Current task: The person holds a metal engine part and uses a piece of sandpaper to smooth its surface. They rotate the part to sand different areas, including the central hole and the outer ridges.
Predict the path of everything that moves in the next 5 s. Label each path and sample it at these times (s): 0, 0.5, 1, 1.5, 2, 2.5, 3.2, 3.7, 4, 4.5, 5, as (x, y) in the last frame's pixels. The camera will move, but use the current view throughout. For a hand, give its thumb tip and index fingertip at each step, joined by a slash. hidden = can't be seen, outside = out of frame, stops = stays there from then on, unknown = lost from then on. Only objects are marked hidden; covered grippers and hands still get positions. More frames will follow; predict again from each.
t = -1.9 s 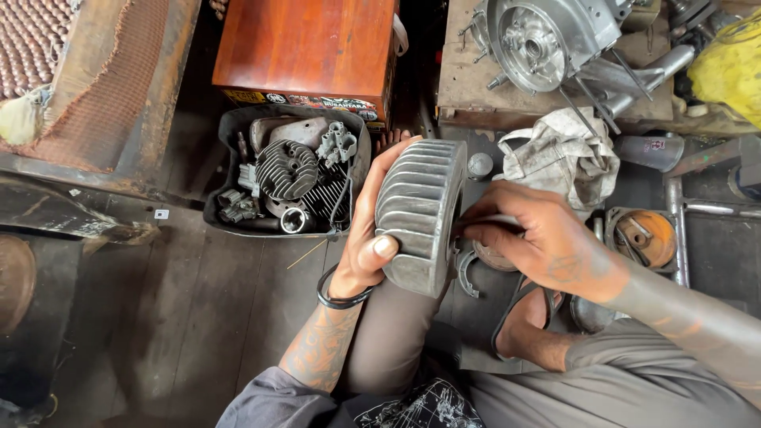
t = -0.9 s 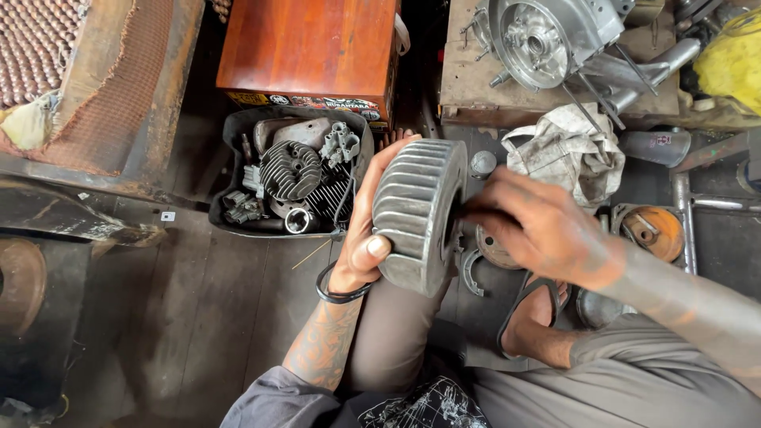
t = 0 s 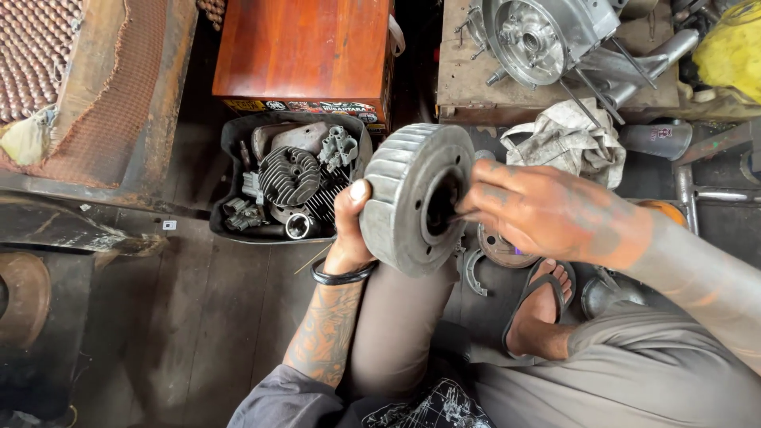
finned metal flywheel: (416, 199) (423, 196) (422, 198) (420, 194) (425, 199) (437, 199) (415, 208) (409, 225) (407, 211) (402, 225) (407, 230)
folded piece of sandpaper: (461, 216) (466, 194) (469, 210) (459, 193) (472, 213) (480, 202) (472, 209) (480, 223) (537, 192) (467, 216) (481, 246)
left hand: (366, 172)/(418, 180) (377, 184)/(416, 133) (368, 186)/(416, 164) (364, 183)/(413, 162) (371, 190)/(427, 165) (388, 195)/(427, 137) (383, 262)/(373, 139) (408, 271)/(366, 164) (426, 280)/(352, 173) (426, 299)/(364, 193) (425, 303)/(361, 196)
right hand: (466, 211)/(472, 212) (491, 190)/(478, 194) (486, 214)/(478, 212) (471, 193)/(479, 189) (479, 215)/(465, 210) (488, 206)/(490, 201) (476, 212)/(470, 205) (481, 227)/(474, 215) (528, 193)/(541, 183) (480, 213)/(473, 207) (463, 250)/(468, 247)

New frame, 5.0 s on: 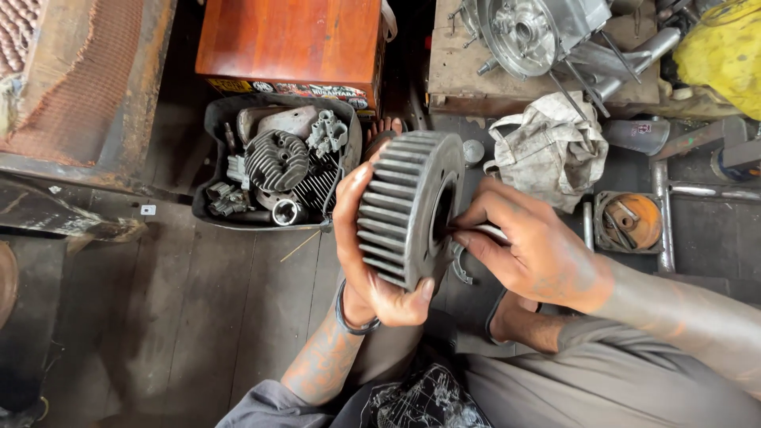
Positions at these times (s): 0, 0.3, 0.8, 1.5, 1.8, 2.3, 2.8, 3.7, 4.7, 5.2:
finned metal flywheel: (410, 210) (409, 207) (401, 201) (402, 217) (401, 213) (411, 205) (403, 208) (396, 202) (389, 199) (384, 199)
folded piece of sandpaper: (478, 231) (474, 228) (460, 212) (470, 232) (469, 232) (466, 206) (462, 207) (507, 185) (531, 192) (529, 190)
left hand: (426, 282)/(364, 176) (426, 281)/(369, 179) (430, 276)/(362, 171) (418, 290)/(352, 196) (422, 288)/(351, 185) (436, 278)/(366, 175) (430, 283)/(356, 183) (409, 273)/(339, 171) (399, 268)/(324, 167) (392, 265)/(321, 163)
right hand: (460, 235)/(465, 231) (458, 234)/(458, 229) (464, 215)/(460, 210) (449, 240)/(446, 234) (452, 238)/(454, 234) (474, 206)/(470, 200) (465, 207)/(457, 202) (513, 192)/(495, 177) (549, 190)/(500, 187) (554, 162)/(495, 185)

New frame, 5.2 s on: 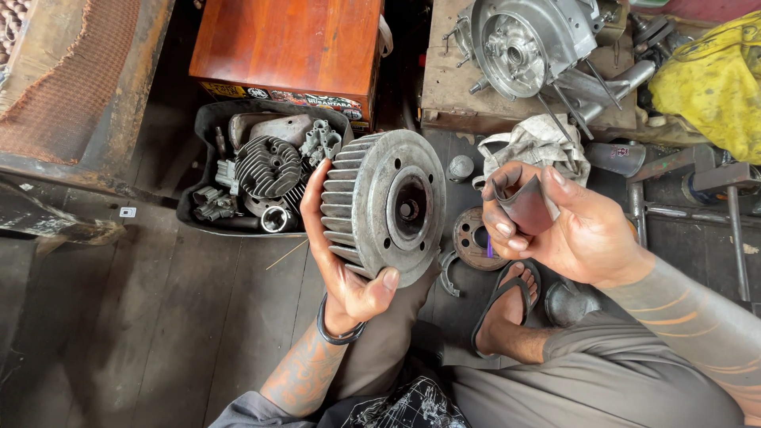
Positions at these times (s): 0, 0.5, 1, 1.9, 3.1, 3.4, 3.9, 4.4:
finned metal flywheel: (385, 206) (385, 208) (385, 208) (384, 210) (401, 212) (402, 208) (405, 215) (410, 213)
folded piece of sandpaper: (524, 202) (517, 196) (508, 197) (466, 201) (471, 213) (471, 215) (473, 228) (483, 233)
left hand: (391, 271)/(323, 168) (394, 273)/(324, 173) (396, 274)/(323, 171) (397, 273)/(327, 169) (420, 282)/(350, 178) (419, 275)/(353, 170) (418, 277)/(357, 169) (425, 285)/(365, 179)
right hand: (549, 177)/(491, 197) (534, 170)/(508, 171) (514, 170)/(504, 190) (474, 217)/(468, 191) (464, 217)/(464, 203) (466, 218)/(459, 205) (469, 231)/(466, 226) (472, 238)/(469, 235)

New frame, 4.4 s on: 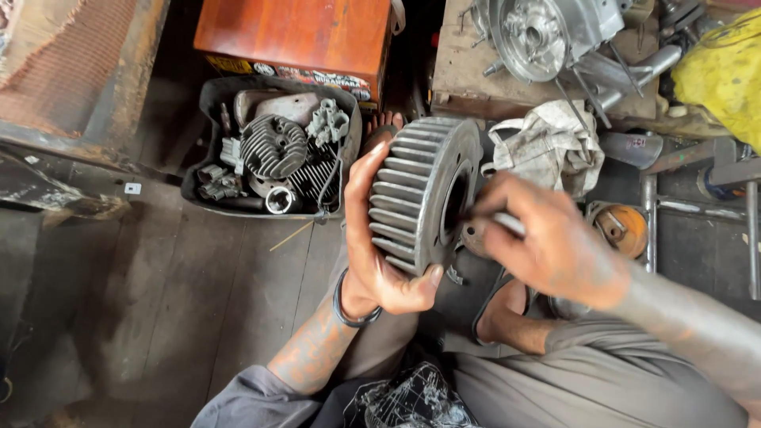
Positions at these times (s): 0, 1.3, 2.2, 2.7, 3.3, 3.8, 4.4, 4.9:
folded piece of sandpaper: (497, 220) (459, 221) (528, 184) (470, 193) (467, 192) (465, 206) (466, 207) (475, 182)
left hand: (438, 270)/(379, 159) (441, 278)/(376, 164) (395, 263)/(361, 185) (419, 265)/(375, 198) (420, 261)/(377, 192) (427, 260)/(379, 192) (418, 253)/(383, 190) (423, 259)/(387, 191)
right hand: (485, 225)/(482, 221) (457, 226)/(455, 213) (531, 191)/(540, 168) (488, 207)/(478, 198) (480, 202)/(474, 194) (479, 216)/(476, 206) (474, 219)/(471, 208) (489, 193)/(482, 188)

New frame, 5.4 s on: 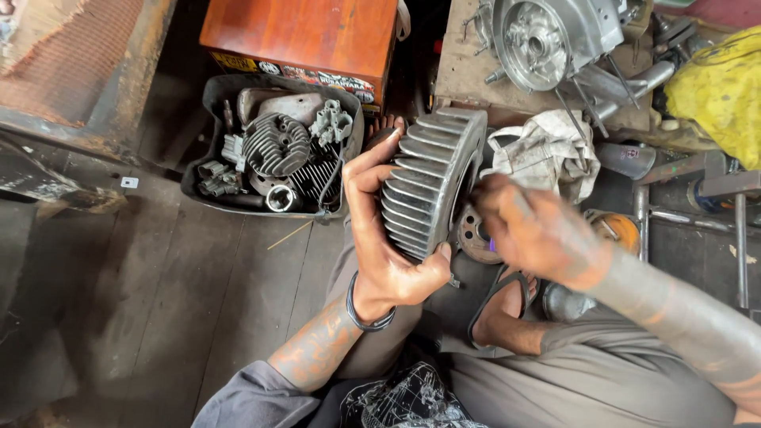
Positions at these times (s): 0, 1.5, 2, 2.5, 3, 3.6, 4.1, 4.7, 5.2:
folded piece of sandpaper: (476, 194) (472, 204) (484, 186) (484, 184) (487, 179) (485, 193) (488, 187) (486, 198) (498, 180)
left hand: (434, 239)/(403, 174) (440, 245)/(401, 175) (443, 247)/(405, 175) (443, 245)/(405, 175) (439, 240)/(404, 174) (444, 241)/(406, 170) (443, 243)/(404, 172) (450, 246)/(413, 179) (454, 242)/(415, 175)
right hand: (497, 209)/(485, 205) (488, 213)/(483, 211) (500, 198)/(490, 197) (493, 197)/(494, 194) (496, 195)/(499, 185) (489, 199)/(496, 193) (487, 192)/(484, 181) (489, 201)/(502, 204) (496, 182)/(507, 182)

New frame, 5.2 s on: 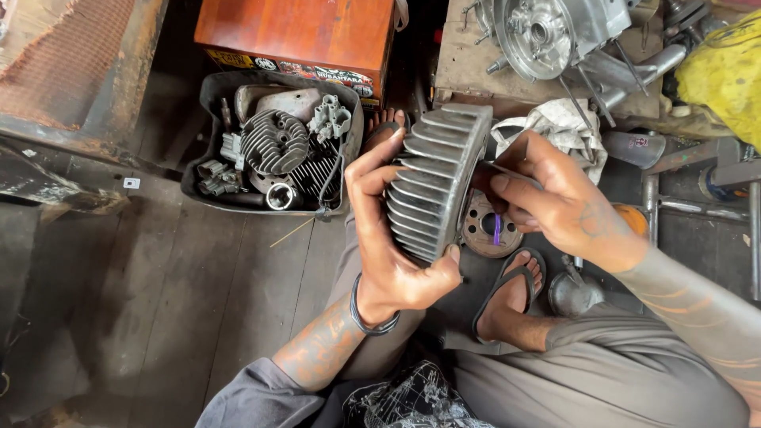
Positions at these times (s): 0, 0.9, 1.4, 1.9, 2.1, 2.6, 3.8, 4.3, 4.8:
finned metal flywheel: (438, 183) (425, 182) (425, 182) (421, 181) (423, 182) (425, 180) (434, 182) (425, 178) (434, 180)
folded piece of sandpaper: (497, 177) (480, 179) (492, 189) (480, 190) (481, 188) (490, 183) (482, 193) (488, 183) (493, 178)
left hand: (449, 245)/(407, 176) (439, 242)/(398, 170) (437, 242)/(396, 170) (432, 244)/(392, 172) (437, 241)/(393, 170) (436, 241)/(396, 169) (451, 249)/(403, 178) (438, 239)/(396, 169) (443, 248)/(404, 174)
right hand: (495, 179)/(506, 179) (478, 208)/(480, 181) (489, 201)/(493, 172) (491, 192)/(485, 166) (487, 199)/(495, 172) (493, 199)/(469, 181) (488, 208)/(470, 193) (504, 198)/(471, 182) (509, 188)/(477, 178)

